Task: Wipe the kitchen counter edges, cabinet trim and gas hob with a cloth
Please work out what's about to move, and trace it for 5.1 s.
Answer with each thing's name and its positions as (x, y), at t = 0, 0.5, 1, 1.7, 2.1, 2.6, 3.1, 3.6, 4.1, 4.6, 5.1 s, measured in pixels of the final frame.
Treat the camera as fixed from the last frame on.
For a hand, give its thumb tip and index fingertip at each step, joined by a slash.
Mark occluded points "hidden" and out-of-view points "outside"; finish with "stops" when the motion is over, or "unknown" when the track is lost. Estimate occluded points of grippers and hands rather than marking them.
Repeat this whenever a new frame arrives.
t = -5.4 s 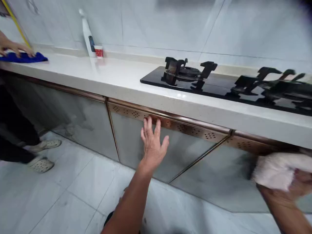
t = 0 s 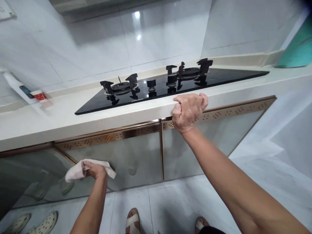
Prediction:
pale pink cloth: hidden (124, 177) (119, 171) (110, 163) (151, 144) (121, 176) (88, 161) (140, 118) (148, 115) (55, 140) (135, 120)

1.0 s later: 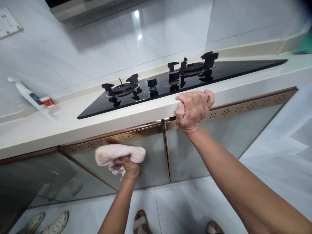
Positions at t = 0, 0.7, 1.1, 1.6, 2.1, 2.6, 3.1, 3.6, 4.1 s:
pale pink cloth: (123, 173) (114, 164) (155, 144) (127, 177) (92, 164) (141, 119) (150, 116) (60, 144) (137, 121)

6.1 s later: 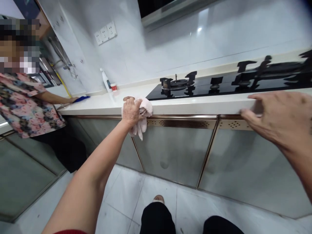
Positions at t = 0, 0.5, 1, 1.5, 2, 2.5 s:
pale pink cloth: (140, 115) (180, 110) (216, 112) (217, 114) outside (202, 109)
left hand: (142, 115)/(141, 101) (187, 114)/(185, 98) (225, 100)/(226, 94) (191, 91)/(187, 95) (200, 96)/(191, 91) (190, 95)/(188, 92)
right hand: (242, 108)/(249, 98) (250, 102)/(247, 95) (220, 92)/(212, 81) (205, 106)/(208, 94) outside (197, 94)/(199, 89)

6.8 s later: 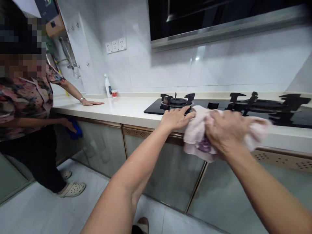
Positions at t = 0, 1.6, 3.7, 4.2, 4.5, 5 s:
pale pink cloth: (217, 135) (166, 126) (223, 135) (146, 122) (144, 119) (156, 120)
left hand: (196, 114)/(189, 108) (158, 131)/(159, 112) (223, 135)/(218, 121) (144, 118)/(145, 111) (145, 110)/(140, 111) (155, 112)/(152, 110)
right hand: (211, 117)/(212, 117) (232, 114)/(226, 116) unknown

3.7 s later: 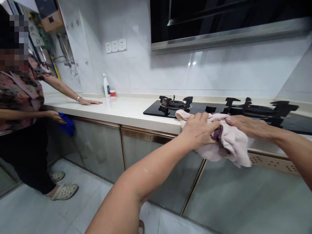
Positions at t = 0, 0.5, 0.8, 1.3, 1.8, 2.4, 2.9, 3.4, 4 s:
pale pink cloth: (219, 138) (144, 123) (142, 120) (155, 122) (155, 114) (183, 115) (189, 122) (188, 122) (163, 121)
left hand: (219, 138)/(215, 124) (142, 119)/(143, 112) (144, 111)/(139, 112) (154, 114)/(150, 111) (157, 110)/(150, 107) (181, 111)/(178, 105) (194, 115)/(185, 111) (194, 116)/(186, 109) (170, 116)/(160, 110)

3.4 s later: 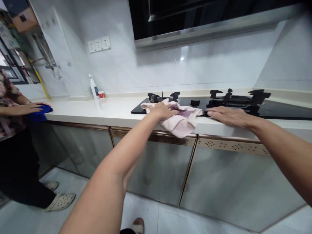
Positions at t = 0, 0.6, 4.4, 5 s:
pale pink cloth: (176, 118) (152, 119) (207, 131) (196, 135)
left hand: (181, 112)/(174, 105) (157, 114)/(149, 109) (216, 137)/(205, 118) (173, 109)/(167, 103)

